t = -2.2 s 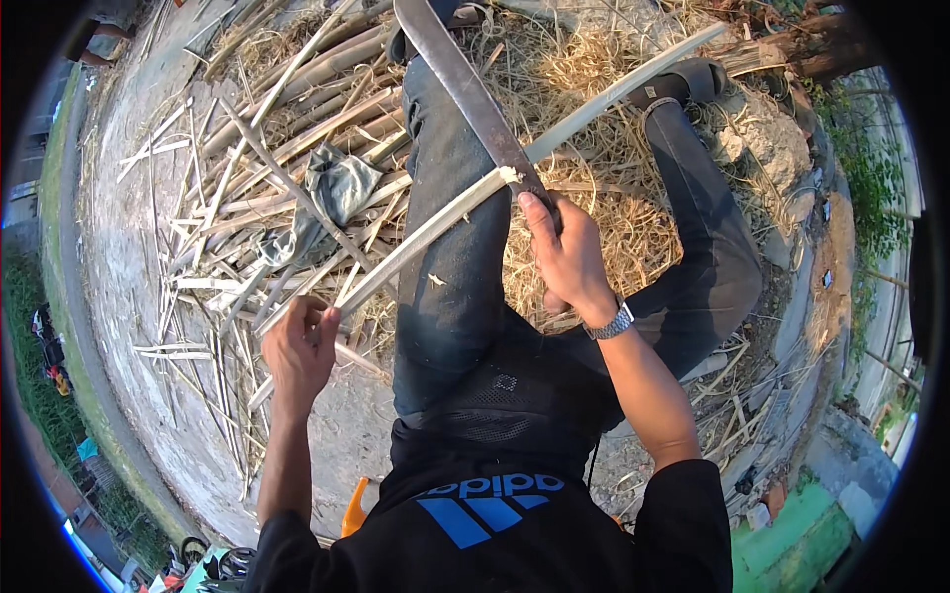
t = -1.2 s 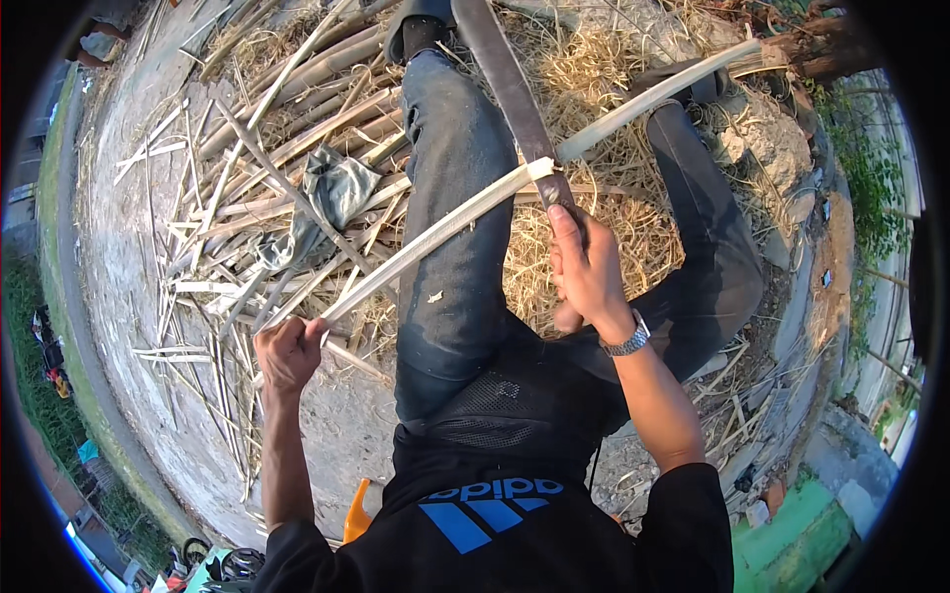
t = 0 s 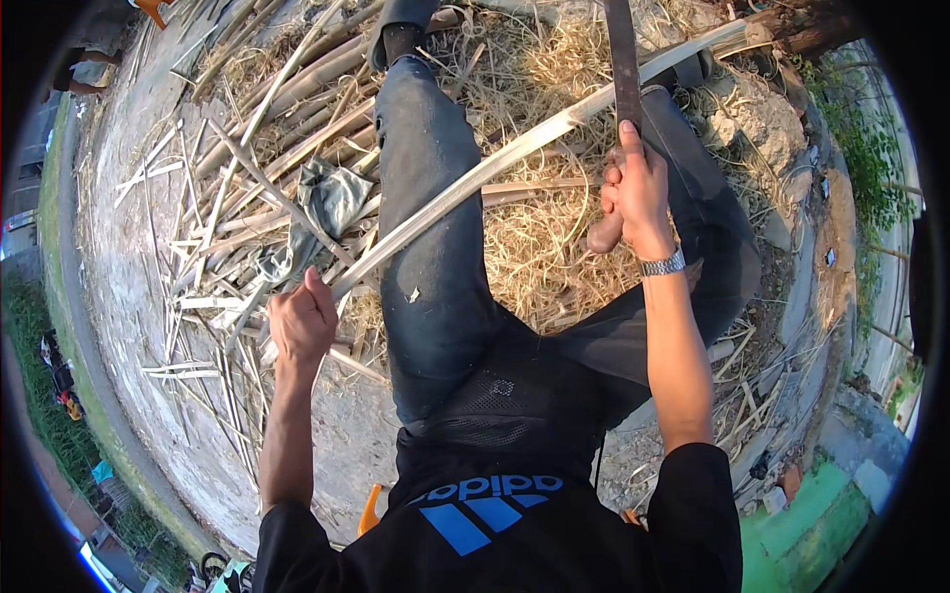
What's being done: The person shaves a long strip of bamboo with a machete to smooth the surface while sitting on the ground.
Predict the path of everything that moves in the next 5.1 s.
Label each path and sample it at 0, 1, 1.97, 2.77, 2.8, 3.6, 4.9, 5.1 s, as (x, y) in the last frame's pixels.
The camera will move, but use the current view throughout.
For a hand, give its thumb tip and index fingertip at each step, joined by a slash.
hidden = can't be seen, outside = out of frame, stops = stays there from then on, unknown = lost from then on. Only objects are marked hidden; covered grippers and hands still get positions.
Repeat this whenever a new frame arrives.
machete with wooden handle: (626, 86) (588, 75) (630, 86) (509, 115) (540, 103) (561, 92) (498, 74) (403, 186)
long bamboo strip: (497, 163) (484, 184) (503, 166) (500, 187) (501, 177) (432, 162) (416, 201) (441, 225)
left hand: (316, 265)/(324, 302) (341, 304)/(317, 337) (371, 286)/(352, 314) (375, 277)/(361, 294) (371, 279)/(359, 296) (368, 253)/(378, 279) (364, 284)/(344, 287) (405, 280)/(385, 279)
right hand: (613, 129)/(601, 164) (598, 134)/(586, 168) (642, 145)/(618, 169) (551, 187)/(552, 203) (565, 186)/(562, 206) (518, 232)/(519, 236) (551, 210)/(573, 190) (491, 258)/(509, 228)

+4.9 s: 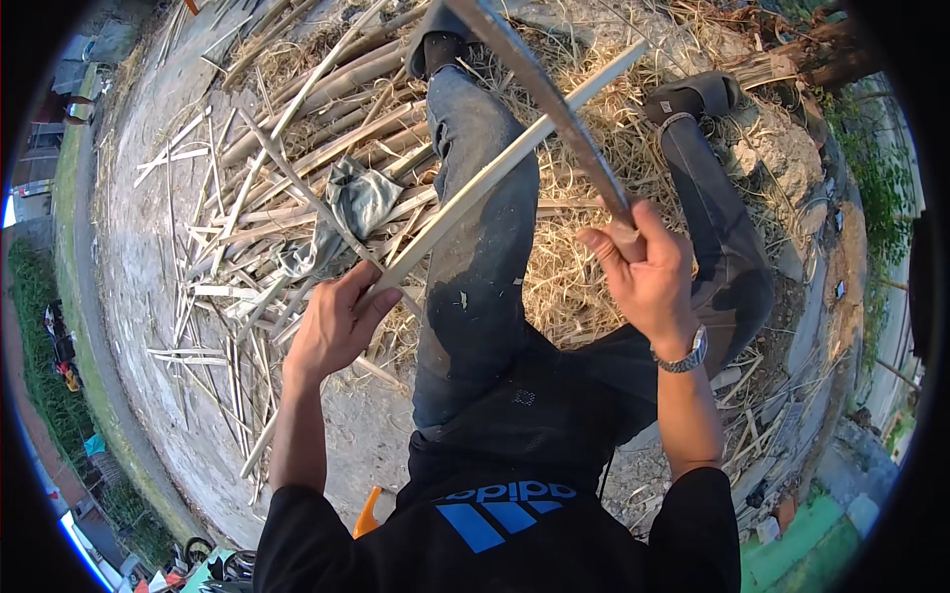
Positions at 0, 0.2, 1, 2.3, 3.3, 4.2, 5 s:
machete with wooden handle: (543, 92) (443, 195) (528, 106) (502, 136) (681, 114) (622, 150) (649, 151)
long bamboo strip: (453, 211) (476, 236) (460, 257) (455, 278) (486, 252) (456, 255) (477, 243)
left hand: (396, 289)/(374, 290) (437, 288)/(416, 285) (401, 330)/(387, 342) (385, 349)/(375, 353) (386, 330)/(374, 333) (277, 353)/(276, 340) (307, 333)/(292, 339)
right hand: (586, 229)/(608, 211) (525, 272)/(544, 244) (577, 196)/(606, 230) (557, 234)/(589, 265) (680, 173)/(671, 210) (630, 232)/(623, 244) (643, 213)/(634, 250)

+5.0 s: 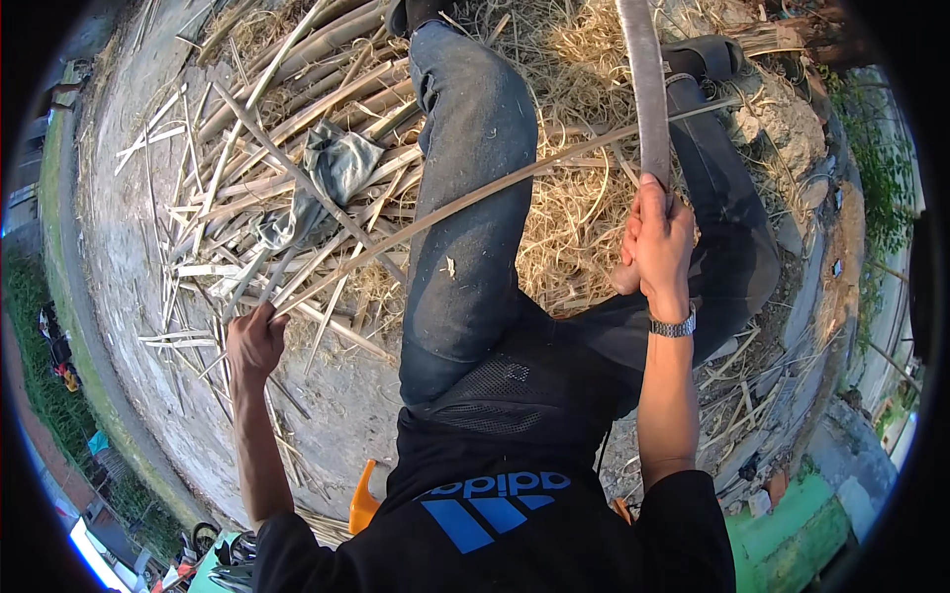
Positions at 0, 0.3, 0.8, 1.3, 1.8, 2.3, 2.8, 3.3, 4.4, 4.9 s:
machete with wooden handle: (652, 107) (581, 108) (648, 100) (484, 140) (448, 157) (628, 85) (601, 97) (676, 97) (523, 129) (669, 93)
long bamboo strip: (463, 203) (472, 194) (484, 183) (517, 163) (508, 173) (473, 183) (479, 190) (514, 190) (498, 179) (523, 165)
left hand: (286, 307)/(272, 315) (291, 304)/(280, 313) (314, 286)/(301, 302) (389, 251)/(365, 272) (390, 269)/(372, 273) (286, 317)/(275, 312) (306, 290)/(302, 279) (335, 284)/(330, 277) (322, 292)/(313, 298) (352, 278)/(334, 290)
right hand: (644, 173)/(634, 212) (596, 201)/(593, 240) (643, 171)/(630, 213) (516, 225)/(518, 267) (493, 245)/(503, 277) (632, 161)/(627, 197) (601, 180)/(592, 215) (655, 170)/(646, 212) (549, 216)/(553, 252) (642, 167)/(631, 207)

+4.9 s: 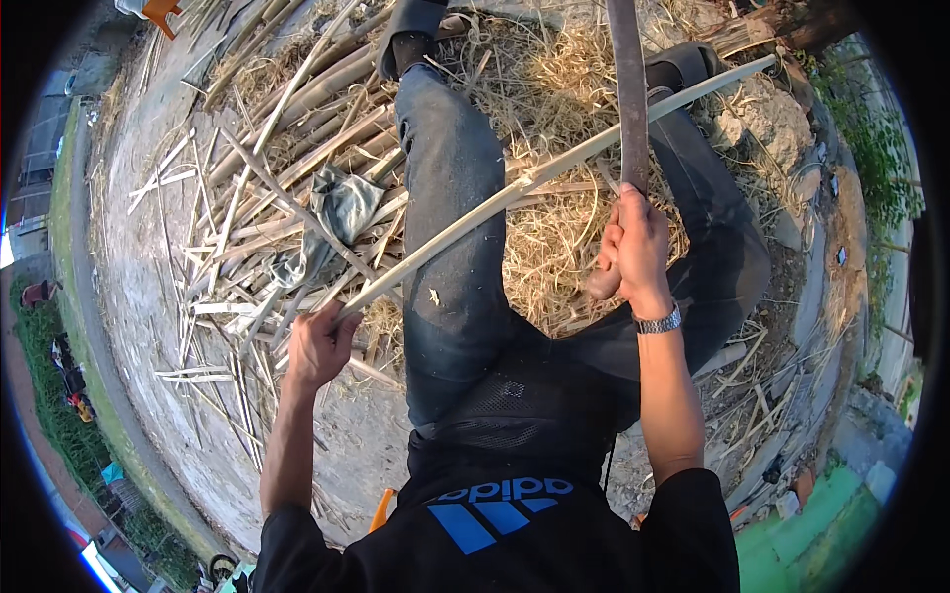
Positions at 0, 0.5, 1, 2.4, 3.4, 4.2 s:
machete with wooden handle: (632, 110) (495, 160) (535, 142) (508, 144) (472, 156) (520, 79)
long bamboo strip: (508, 196) (505, 190) (507, 193) (511, 191) (512, 182) (335, 172)
left hand: (358, 309)/(341, 321) (389, 294)/(371, 306) (384, 299)/(371, 287) (403, 290)/(393, 293) (419, 271)/(400, 288) (526, 244)/(532, 231)
right hand: (615, 184)/(609, 223) (517, 240)/(522, 279) (552, 222)/(554, 259) (533, 231)/(540, 261) (501, 239)/(516, 274) (522, 224)/(551, 212)

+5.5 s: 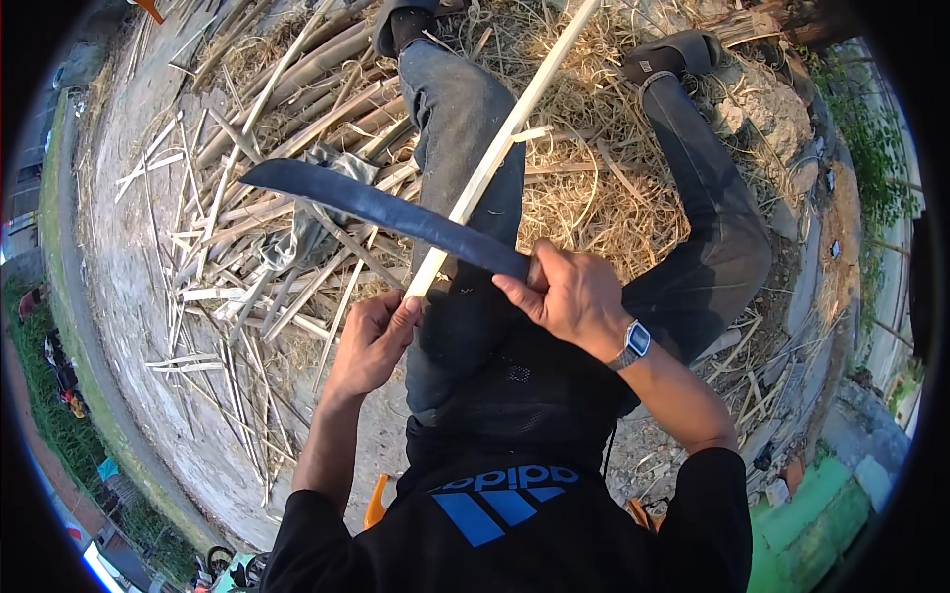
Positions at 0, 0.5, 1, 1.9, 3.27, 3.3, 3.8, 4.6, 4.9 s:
machete with wooden handle: (408, 219) (468, 102) (612, 80) (488, 89) (693, 53) (693, 53) (372, 266) (476, 82) (571, 52)
long bamboo strip: (475, 190) (461, 194) (469, 197) (461, 213) (447, 242) (446, 242) (461, 236) (462, 261) (439, 259)
left hand: (415, 293)/(413, 322) (392, 297)/(395, 338) (398, 302)/(390, 330) (412, 304)/(397, 333) (376, 337)/(371, 369) (373, 340)/(370, 374) (423, 270)/(435, 316) (428, 302)/(432, 344) (385, 340)/(381, 371)
right hand: (498, 282)/(542, 271) (555, 176)/(591, 183) (627, 147)/(618, 187) (546, 153)/(589, 180) (682, 66)/(690, 112) (692, 71)/(697, 114) (475, 310)/(524, 299) (545, 155)/(584, 186) (602, 105)/(625, 138)

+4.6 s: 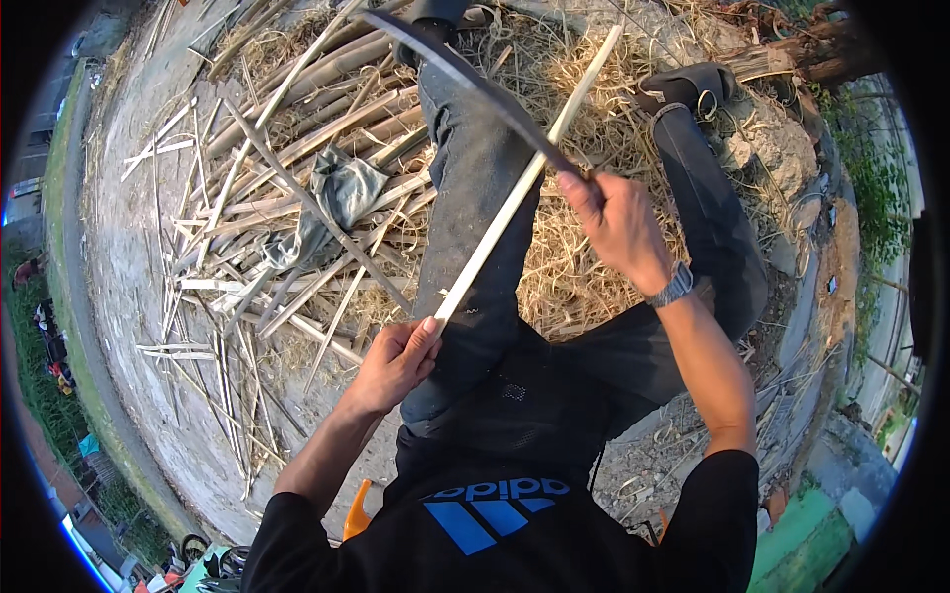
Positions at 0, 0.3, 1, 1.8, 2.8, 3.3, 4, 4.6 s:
machete with wooden handle: (497, 101) (592, 77) (617, 74) (457, 192) (454, 133) (405, 208) (423, 219) (413, 202)
long bamboo strip: (468, 277) (443, 273) (443, 176) (472, 201) (459, 222) (479, 209) (496, 199) (477, 194)
left hand: (431, 316)/(431, 357) (384, 349)/(377, 379) (384, 261)/(368, 263) (398, 282)/(377, 257) (333, 347)/(322, 354) (372, 310)/(364, 294) (372, 317)/(361, 329) (340, 330)/(336, 350)
right hand: (559, 180)/(593, 213) (618, 134)/(637, 167) (598, 152)/(625, 176) (490, 225)/(522, 202) (522, 227)/(558, 237) (483, 287)/(523, 281) (510, 268)/(549, 257) (504, 256)/(546, 245)

